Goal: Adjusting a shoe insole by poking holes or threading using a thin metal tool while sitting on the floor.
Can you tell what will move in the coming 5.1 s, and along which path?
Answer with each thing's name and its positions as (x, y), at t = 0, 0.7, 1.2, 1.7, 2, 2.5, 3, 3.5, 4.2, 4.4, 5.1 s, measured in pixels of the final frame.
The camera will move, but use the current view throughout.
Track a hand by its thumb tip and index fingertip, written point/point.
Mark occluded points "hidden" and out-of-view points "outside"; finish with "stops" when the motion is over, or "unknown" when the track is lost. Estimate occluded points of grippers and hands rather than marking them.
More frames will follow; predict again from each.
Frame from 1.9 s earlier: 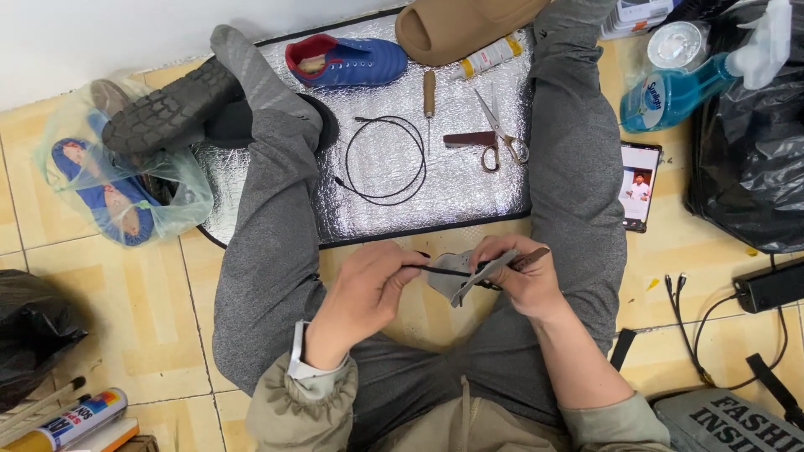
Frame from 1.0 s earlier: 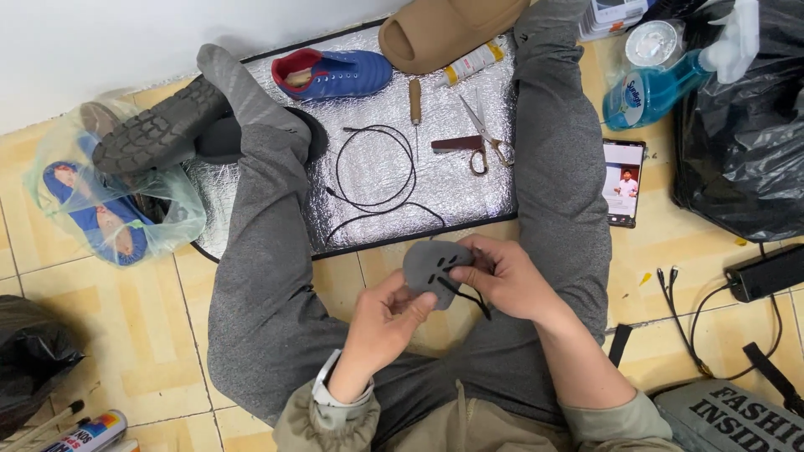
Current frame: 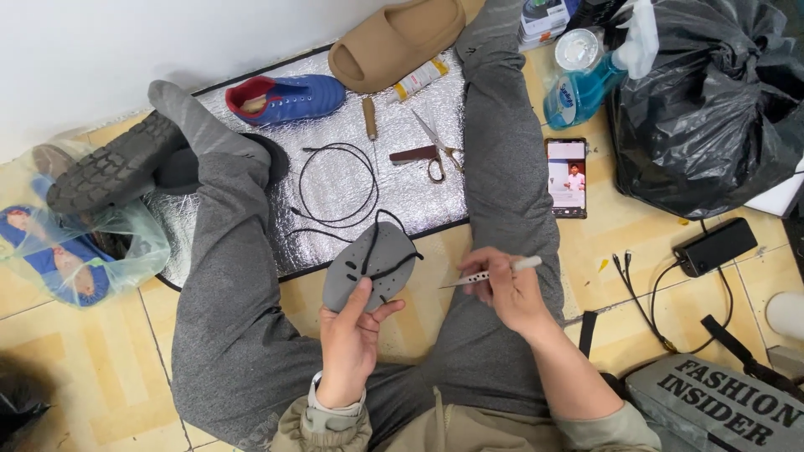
gray perforated insole piece: (369, 267) (380, 276) (380, 272) (382, 270) (381, 271) (383, 271) (384, 272) (382, 274) (393, 274) stops
black shoelace: (378, 213) (378, 217) (376, 212) (383, 216) (388, 214) (389, 215) (384, 212) (385, 220) (401, 217) (404, 214) (393, 217)
thin metal tweezers: (490, 272) (459, 311) (452, 306) (447, 307) (451, 306) (448, 309) (451, 308) (449, 311) (451, 314) stops
left hand: (364, 286)/(369, 268) (375, 296)/(386, 275) (378, 294)/(392, 277) (382, 295)/(393, 279) (378, 294)/(392, 277) (381, 296)/(391, 280) (382, 296)/(394, 282) (378, 298)/(390, 280) (388, 298)/(395, 282) stops
right hand: (500, 257)/(463, 268) (437, 313)/(433, 296) (434, 303)/(426, 292) (423, 303)/(418, 293) (430, 304)/(424, 290) (424, 302)/(417, 293) (434, 302)/(425, 294) (430, 304)/(423, 294) (431, 306)/(427, 296) (437, 309)/(433, 298) (442, 310)/(431, 297)

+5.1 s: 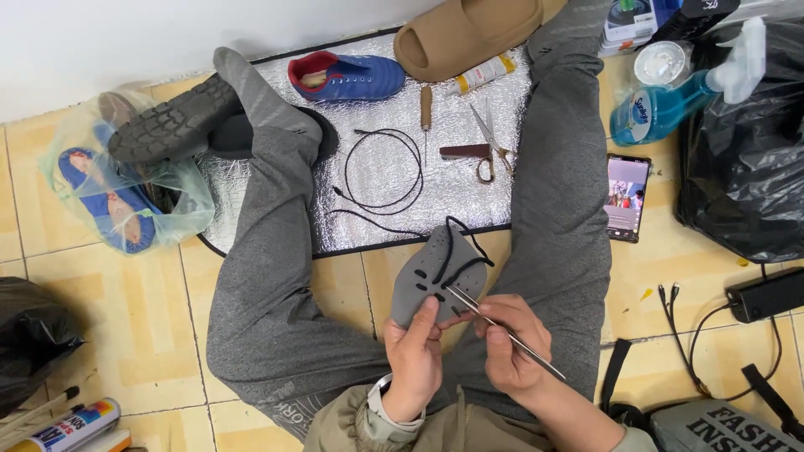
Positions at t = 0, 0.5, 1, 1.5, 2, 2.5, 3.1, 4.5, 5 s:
left hand: (430, 304)/(439, 286) (428, 306)/(438, 290) (426, 306)/(435, 288) (429, 311)/(440, 305) (427, 312)/(436, 300) (428, 313)/(438, 300) (429, 313)/(437, 301) (432, 317)/(442, 309) (432, 316)/(443, 311)
right hand: (490, 325)/(481, 309) (484, 321)/(473, 312) (485, 323)/(475, 310) (482, 326)/(475, 316) (488, 329)/(479, 318) (487, 334)/(480, 322) (491, 332)/(484, 319) (500, 334)/(493, 322) (492, 340)/(485, 325)

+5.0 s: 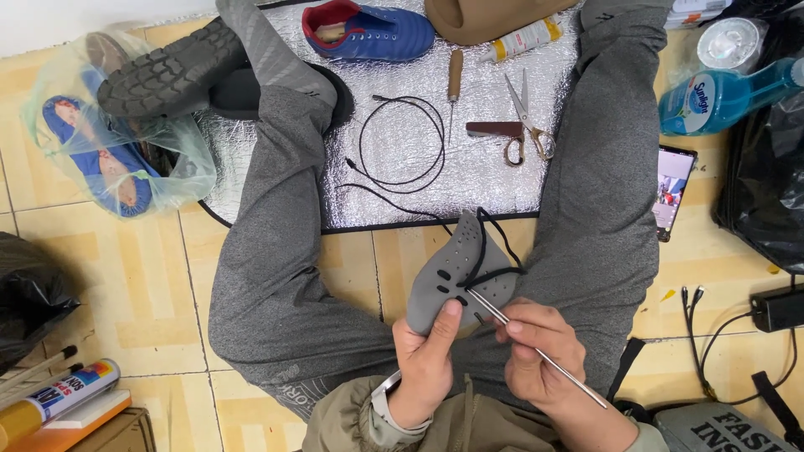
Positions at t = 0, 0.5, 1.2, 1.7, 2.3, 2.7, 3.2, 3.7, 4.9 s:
black shoelace: (480, 213) (485, 219) (492, 225) (488, 213) (474, 211) (489, 223) (495, 216) (488, 213) (490, 224)

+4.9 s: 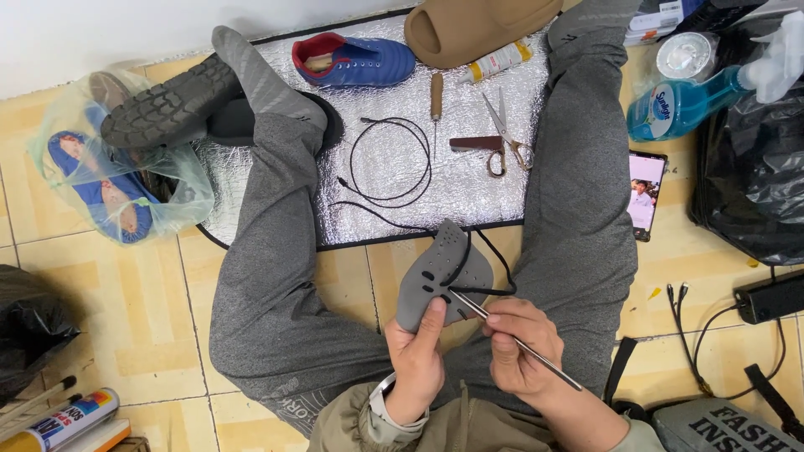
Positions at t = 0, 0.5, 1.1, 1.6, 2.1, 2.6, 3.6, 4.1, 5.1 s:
black shoelace: (469, 231) (468, 229) (471, 230) (462, 231) (468, 225) (470, 230) (483, 227) (486, 233) (471, 223)
thin metal tweezers: (515, 339) (512, 340) (518, 340) (519, 338) (520, 342) (521, 343) (531, 349) stops
right hand: (495, 330)/(493, 321) (491, 331)/(487, 321) (498, 333)/(495, 323) (496, 329)/(494, 319) (497, 335)/(495, 326) (503, 338)/(501, 325) (509, 340)/(505, 328) (506, 338)/(505, 329) (513, 337)/(511, 325)

